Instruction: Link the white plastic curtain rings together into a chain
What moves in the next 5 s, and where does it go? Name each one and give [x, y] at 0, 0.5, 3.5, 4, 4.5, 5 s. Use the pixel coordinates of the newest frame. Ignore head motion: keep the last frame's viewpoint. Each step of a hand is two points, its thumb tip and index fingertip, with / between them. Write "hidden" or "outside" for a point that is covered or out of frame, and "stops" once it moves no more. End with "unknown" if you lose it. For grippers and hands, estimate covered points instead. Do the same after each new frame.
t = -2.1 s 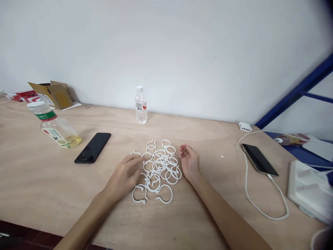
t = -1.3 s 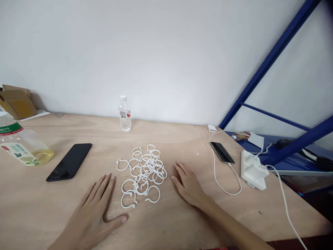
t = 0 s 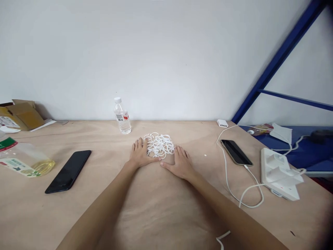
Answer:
white plastic curtain ring: hidden hidden [144, 161] [138, 160] [133, 180] [135, 171]
left hand: [159, 160]/[146, 138] [154, 154]/[148, 142] outside unknown
right hand: [162, 163]/[175, 146] [167, 159]/[166, 152] [156, 163]/[155, 164] [152, 155]/[153, 158] [151, 177]/[155, 173] [150, 172]/[149, 165]

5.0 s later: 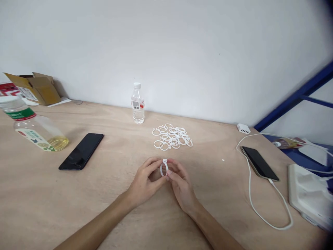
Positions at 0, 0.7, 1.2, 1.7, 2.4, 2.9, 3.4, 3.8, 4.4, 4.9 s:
white plastic curtain ring: [164, 169] [161, 172] [158, 174] [149, 199] stops
white plastic curtain ring: hidden hidden hidden [158, 143] [164, 171] [160, 175] [157, 193] stops
white plastic curtain ring: hidden hidden hidden [167, 147] [167, 147] [167, 147] [162, 153] [165, 166] [162, 175] [158, 178]
left hand: [167, 175]/[169, 163] [165, 178]/[169, 171] [166, 183]/[166, 178] [160, 147]/[160, 147] [170, 173]/[170, 164] [163, 162]/[168, 160] [162, 156]/[161, 158] [165, 170]/[169, 159] [168, 158]/[169, 153] [175, 135]/[175, 136]
right hand: [168, 169]/[166, 161] [169, 165]/[165, 165] [166, 167]/[163, 172] [163, 172]/[157, 172] [172, 162]/[167, 165] [168, 166]/[164, 169] [171, 165]/[166, 162] [173, 161]/[169, 157] [168, 166]/[164, 173] [166, 169]/[161, 167]

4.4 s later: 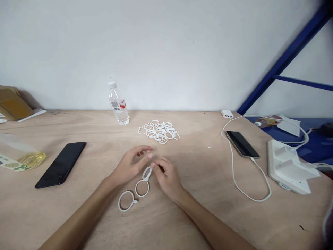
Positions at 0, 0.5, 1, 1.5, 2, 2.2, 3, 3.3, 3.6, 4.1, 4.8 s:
white plastic curtain ring: hidden hidden [156, 138] [160, 144] [158, 145] [153, 138] [164, 153] [163, 157] [164, 150] [161, 156] [156, 164]
white plastic curtain ring: hidden hidden hidden hidden hidden hidden [155, 150] [153, 146] [143, 139] stops
left hand: [151, 155]/[153, 150] [159, 130]/[160, 132] [152, 126]/[153, 128] [159, 148]/[161, 148] [152, 150]/[155, 149] [150, 144]/[149, 142] [155, 156]/[159, 148] [153, 151]/[156, 141] [145, 142]/[146, 136] [158, 168]/[162, 149] [161, 169]/[160, 165]
right hand: [153, 163]/[150, 171] [151, 166]/[146, 165] [153, 166]/[148, 165] [152, 166]/[148, 166] [153, 165]/[148, 165] [153, 165]/[149, 166] [161, 155]/[159, 154] [161, 152]/[158, 163] [162, 153]/[157, 157] [158, 157]/[157, 159] [159, 156]/[159, 163]

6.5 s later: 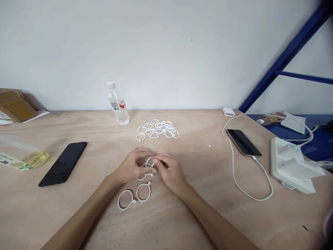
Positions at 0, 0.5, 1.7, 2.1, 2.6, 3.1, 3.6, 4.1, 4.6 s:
white plastic curtain ring: [150, 162] [138, 174] stops
white plastic curtain ring: [141, 137] [143, 142] [148, 168] [146, 172] stops
white plastic curtain ring: hidden hidden hidden [151, 138] [158, 149] [156, 157] [152, 165] [154, 167] [154, 167]
white plastic curtain ring: hidden hidden hidden hidden [151, 137] [151, 137] [151, 137] [152, 142] [157, 146]
left hand: [155, 168]/[158, 157] [142, 147]/[145, 146] [153, 141]/[156, 137] [156, 138]/[156, 139] [159, 154]/[159, 154] [162, 158]/[163, 154] [149, 141]/[151, 136] [150, 138]/[150, 142] [157, 151]/[160, 152]
right hand: [155, 159]/[150, 160] [159, 158]/[154, 156] [153, 162]/[149, 165] [159, 156]/[154, 154] [161, 151]/[160, 144] [164, 150]/[159, 154] [157, 157]/[156, 165] [163, 152]/[159, 152] [163, 153]/[160, 151]

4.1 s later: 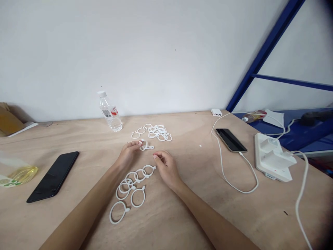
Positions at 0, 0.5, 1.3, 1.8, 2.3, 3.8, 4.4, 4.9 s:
white plastic curtain ring: [145, 146] [149, 149] [150, 152] [148, 153] [147, 151] [144, 154] [146, 162] [143, 167]
left hand: [143, 142]/[144, 147] [150, 155]/[154, 155] [147, 157]/[152, 157] [146, 158]/[148, 156] [146, 158]/[150, 151] [149, 159]/[150, 159] [153, 163]/[157, 159] [146, 146]/[150, 142]
right hand: [156, 155]/[152, 156] [156, 156]/[154, 154] [157, 155]/[155, 153] [154, 162]/[150, 153] [154, 162]/[149, 153] [152, 158]/[151, 155] [154, 157]/[150, 159] [151, 161]/[145, 163]

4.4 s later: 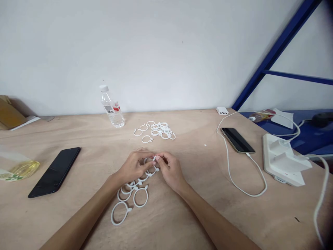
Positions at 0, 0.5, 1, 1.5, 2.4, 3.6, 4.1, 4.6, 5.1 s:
white plastic curtain ring: [150, 162] [134, 165] stops
white plastic curtain ring: [147, 140] [148, 140] [155, 150] [155, 155] [149, 163] [145, 161] stops
white plastic curtain ring: hidden hidden hidden hidden hidden [149, 135] [145, 143] [145, 140] [143, 139]
left hand: [157, 162]/[161, 158] [149, 144]/[152, 139] [159, 153]/[159, 155] [160, 155]/[160, 151] [158, 140]/[157, 136] [148, 136]/[145, 142] [147, 136]/[143, 141] [143, 134]/[141, 138] [143, 134]/[141, 138]
right hand: [157, 156]/[153, 158] [154, 160]/[148, 162] [162, 150]/[158, 146] [162, 150]/[156, 150] [156, 157]/[151, 160] [157, 157]/[153, 157] stops

